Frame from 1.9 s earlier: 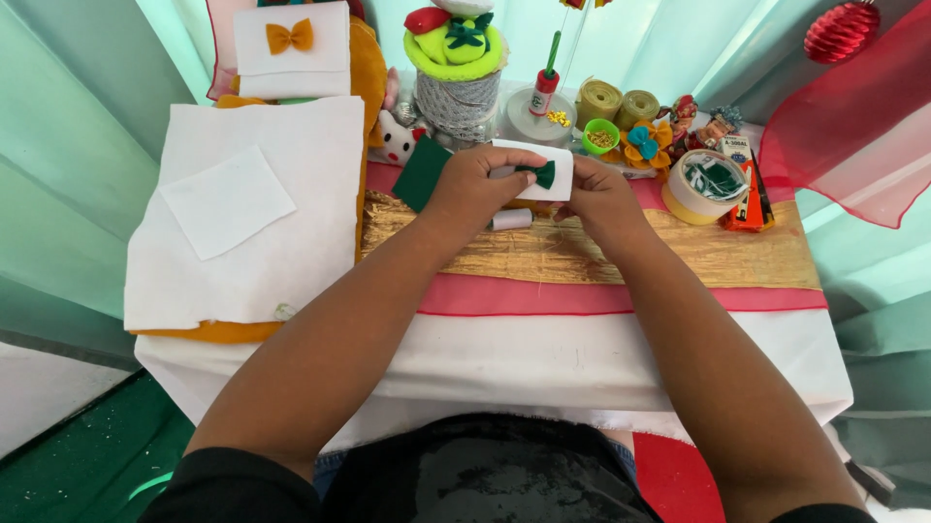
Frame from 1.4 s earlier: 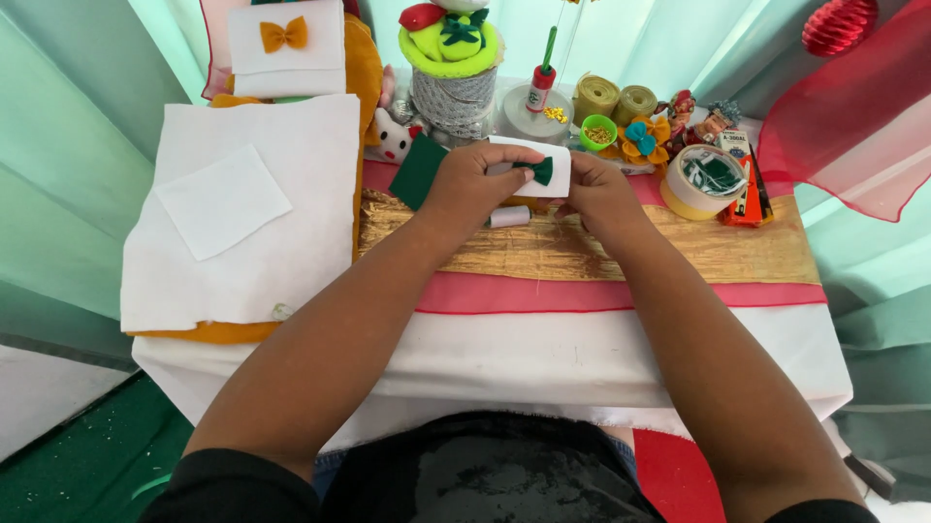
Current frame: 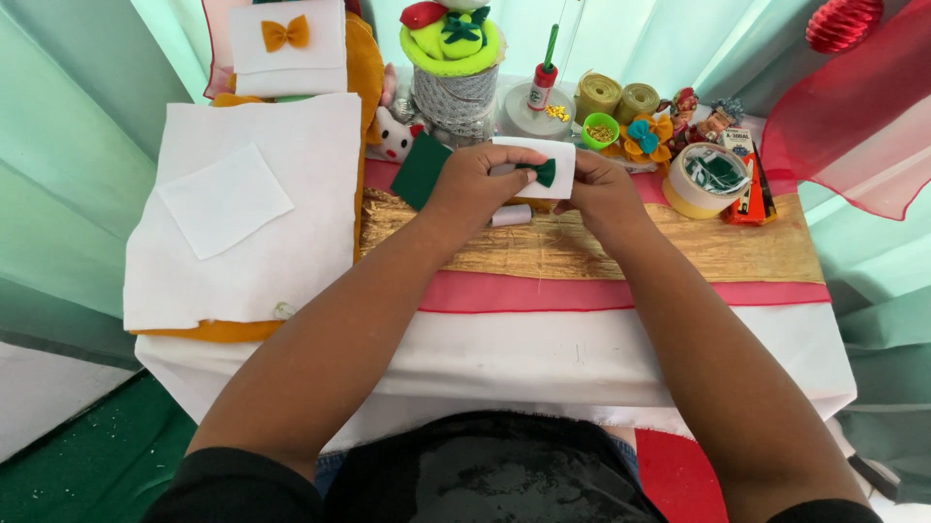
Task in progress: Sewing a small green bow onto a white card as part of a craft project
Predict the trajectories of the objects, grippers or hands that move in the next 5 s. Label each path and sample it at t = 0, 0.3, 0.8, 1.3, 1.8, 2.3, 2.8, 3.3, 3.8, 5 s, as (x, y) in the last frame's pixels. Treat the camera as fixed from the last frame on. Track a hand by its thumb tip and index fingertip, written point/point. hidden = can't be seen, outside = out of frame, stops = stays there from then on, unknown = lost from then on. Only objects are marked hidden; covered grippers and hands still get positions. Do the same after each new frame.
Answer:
sewing needle with white thread: hidden hidden (554, 173) (601, 157) (716, 193) (542, 175) stops
right hand: (547, 182)/(542, 159) (544, 179)/(542, 153) (550, 174)/(555, 150) (601, 161)/(595, 152) (715, 180)/(712, 180) (553, 184)/(547, 182) (548, 184)/(544, 185) (546, 183)/(544, 186) (547, 186)/(544, 189) (542, 172)/(549, 165)

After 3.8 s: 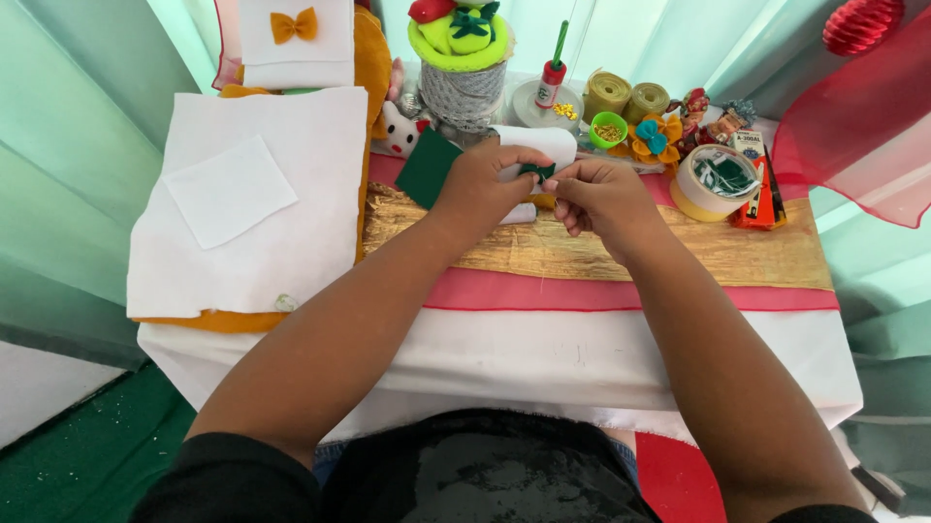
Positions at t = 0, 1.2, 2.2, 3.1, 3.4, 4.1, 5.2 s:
sewing needle with white thread: (544, 180) (548, 175) hidden (600, 149) (636, 129) (709, 125) (568, 187)
left hand: (533, 174)/(549, 157) (543, 178)/(553, 152) (540, 173)/(547, 144) (535, 170)/(545, 142) (536, 170)/(549, 144) (540, 174)/(551, 149) (532, 163)/(541, 133)
right hand: (552, 184)/(549, 188) (547, 170)/(555, 163) (564, 181)/(554, 171) (603, 149)/(602, 155) (659, 128)/(654, 133) (720, 120)/(731, 126) (568, 184)/(569, 173)

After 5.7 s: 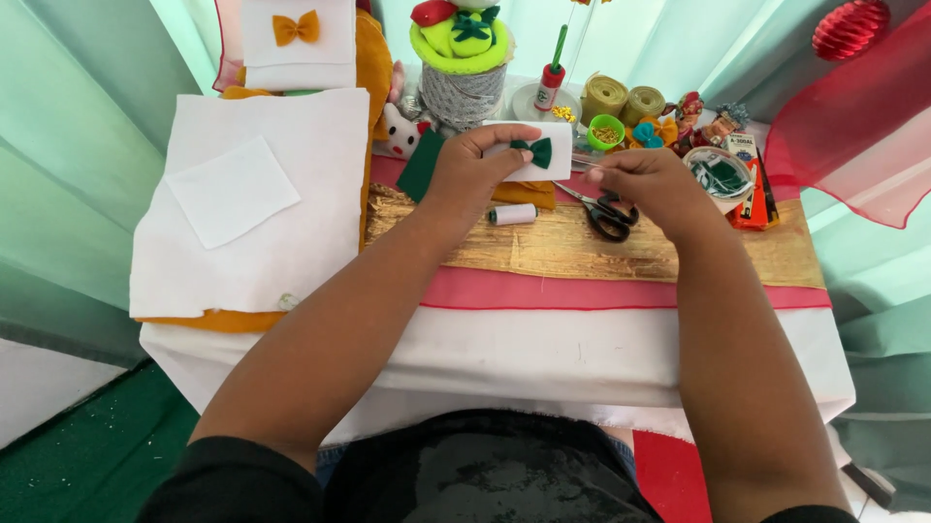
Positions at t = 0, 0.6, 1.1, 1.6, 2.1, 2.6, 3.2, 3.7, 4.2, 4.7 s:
sewing needle with white thread: (589, 169) (644, 145) (697, 121) (666, 122) (645, 131) hidden hidden hidden hidden hidden
left hand: (530, 159)/(538, 131) (530, 158)/(537, 133) (525, 152)/(535, 133) (522, 150)/(530, 131) (520, 152)/(527, 129) (527, 157)/(532, 133) (536, 163)/(544, 143) stops
right hand: (590, 176)/(586, 175) (662, 142)/(651, 152) (707, 117)/(707, 134) (685, 117)/(679, 119) (664, 122)/(675, 94) (552, 180)/(540, 170) (554, 181)/(542, 173) (551, 180)/(543, 181) (554, 178)/(544, 175) (555, 179)/(543, 170)

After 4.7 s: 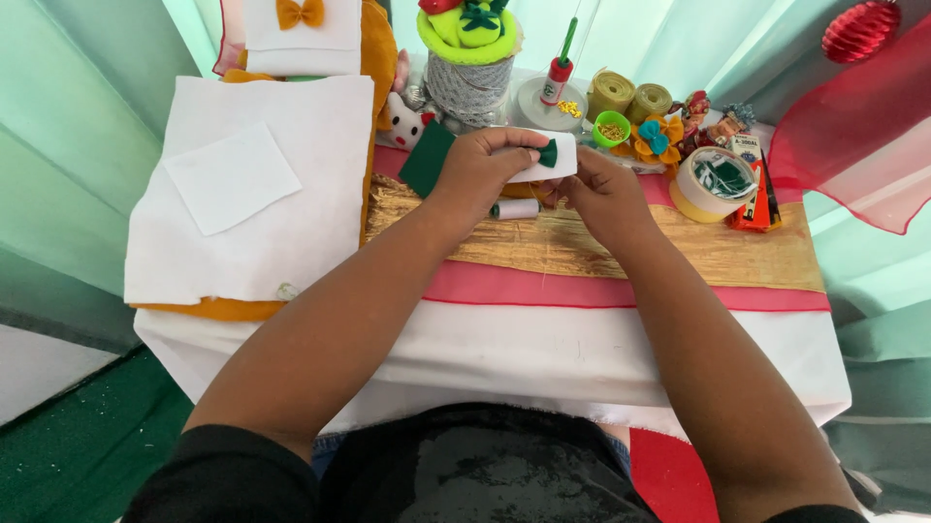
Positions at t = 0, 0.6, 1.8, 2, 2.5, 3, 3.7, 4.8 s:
sewing needle with white thread: hidden hidden hidden hidden hidden (646, 161) (588, 186) (542, 180)
right hand: (559, 174)/(547, 165) (560, 173)/(548, 169) (556, 173)/(557, 146) (581, 157)/(588, 117) (550, 167)/(553, 158) (660, 154)/(655, 140) (609, 183)/(599, 176) (543, 189)/(537, 180)

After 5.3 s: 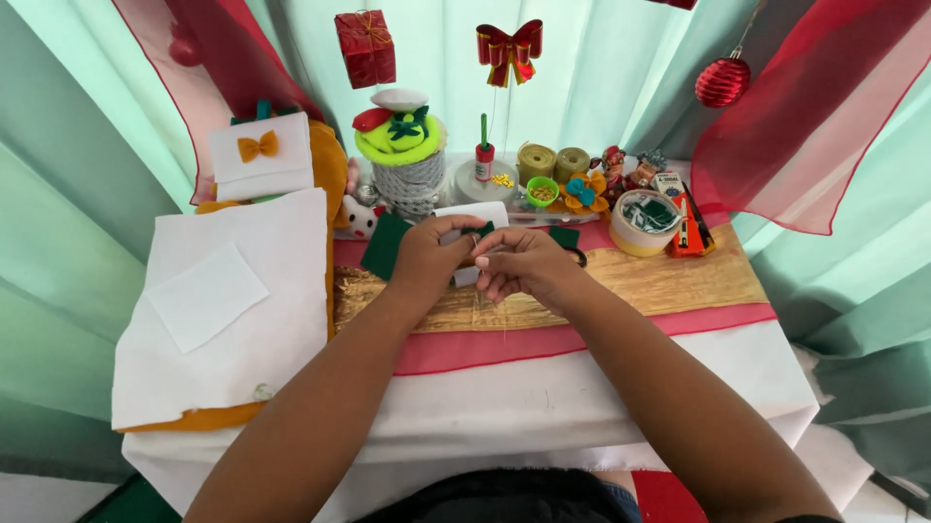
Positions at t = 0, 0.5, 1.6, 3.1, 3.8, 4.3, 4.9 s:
white felt card: (473, 219) (467, 215) (467, 219) (473, 218) (481, 232) (484, 234) (477, 227)
sewing needle with white thread: (476, 254) (481, 243) (481, 245) (488, 234) hidden hidden (521, 222)
right hand: (478, 266)/(472, 254) (480, 252)/(478, 248) (482, 254)/(477, 251) (489, 235)/(489, 245) (497, 238)/(492, 230) (497, 249)/(493, 243) (518, 232)/(516, 232)

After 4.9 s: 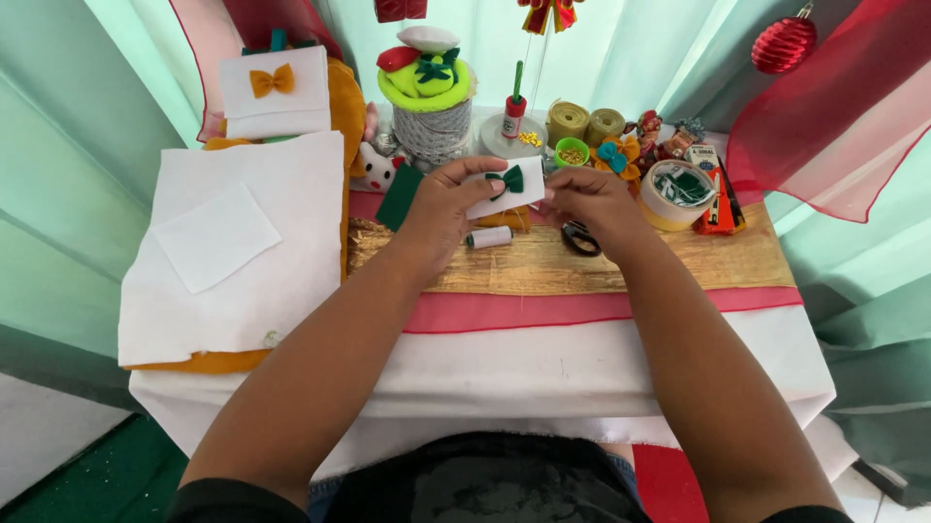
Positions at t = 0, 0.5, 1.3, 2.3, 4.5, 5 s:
small green bow: (506, 179) (514, 195) (514, 196) (510, 200) (504, 194) (498, 192)
sewing needle with white thread: (550, 185) (633, 142) (680, 133) hidden hidden hidden
left hand: (507, 191)/(506, 165) (512, 208)/(519, 185) (511, 206)/(518, 186) (506, 210)/(516, 195) (500, 202)/(513, 185) (494, 197)/(507, 180)
right hand: (546, 195)/(544, 194) (668, 147)/(662, 161) (689, 132)/(685, 144) (815, 393)/(818, 389) (911, 152)/(897, 132) (557, 210)/(554, 208)

